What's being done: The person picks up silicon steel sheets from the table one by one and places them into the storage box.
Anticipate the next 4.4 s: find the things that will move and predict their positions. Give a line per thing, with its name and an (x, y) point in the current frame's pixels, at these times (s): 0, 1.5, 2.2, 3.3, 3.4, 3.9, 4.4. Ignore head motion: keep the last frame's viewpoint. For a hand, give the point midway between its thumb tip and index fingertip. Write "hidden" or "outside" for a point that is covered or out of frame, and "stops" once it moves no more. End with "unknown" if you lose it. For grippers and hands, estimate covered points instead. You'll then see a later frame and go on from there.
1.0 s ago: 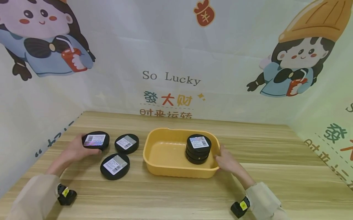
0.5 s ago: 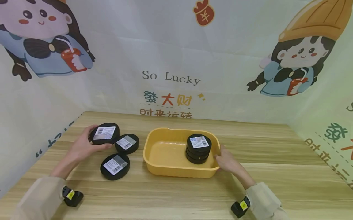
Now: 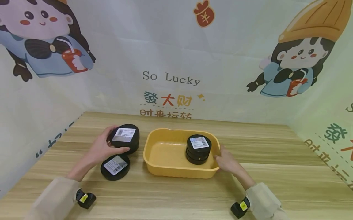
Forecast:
black round disc with white label: (124, 136) (164, 142) (170, 146) (168, 154) stops
left hand: (123, 135) (160, 141) (165, 146) (161, 157) (161, 157) (161, 157) (163, 148)

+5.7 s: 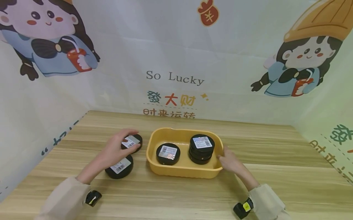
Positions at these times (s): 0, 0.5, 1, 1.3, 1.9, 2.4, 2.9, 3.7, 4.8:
black round disc with white label: (120, 166) (120, 166) (120, 166) (120, 166) (120, 165) (121, 165) (119, 159) (122, 146) (148, 142)
left hand: (138, 136) (124, 144) (114, 156) (111, 162) (115, 164) (118, 163) (120, 157) (121, 145) (144, 141)

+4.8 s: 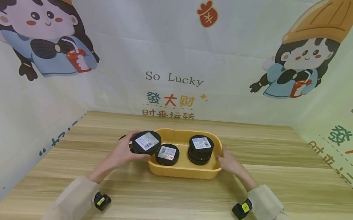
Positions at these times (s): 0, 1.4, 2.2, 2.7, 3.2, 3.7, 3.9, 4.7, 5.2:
black round disc with white label: (147, 142) (169, 145) (169, 148) stops
left hand: (143, 141) (164, 142) (163, 144) (162, 148) (163, 152) (164, 151) (165, 150) (157, 138) (137, 135)

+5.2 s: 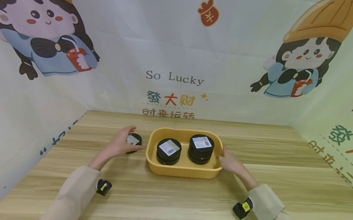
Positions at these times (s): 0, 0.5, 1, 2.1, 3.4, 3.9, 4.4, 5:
black round disc with white label: (132, 141) (132, 141) (132, 141) (132, 142) (126, 136) (124, 131) (130, 130) (144, 132)
left hand: (138, 135) (128, 140) (128, 147) (129, 143) (124, 135) (122, 129) (128, 128) (141, 131)

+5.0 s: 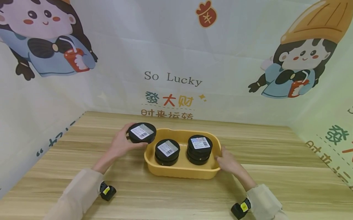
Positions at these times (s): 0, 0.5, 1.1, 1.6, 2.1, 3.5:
black round disc with white label: (142, 133) (154, 136) (163, 140) (165, 144) (166, 145) hidden
left hand: (140, 131) (151, 134) (158, 138) (162, 142) (161, 142) unknown

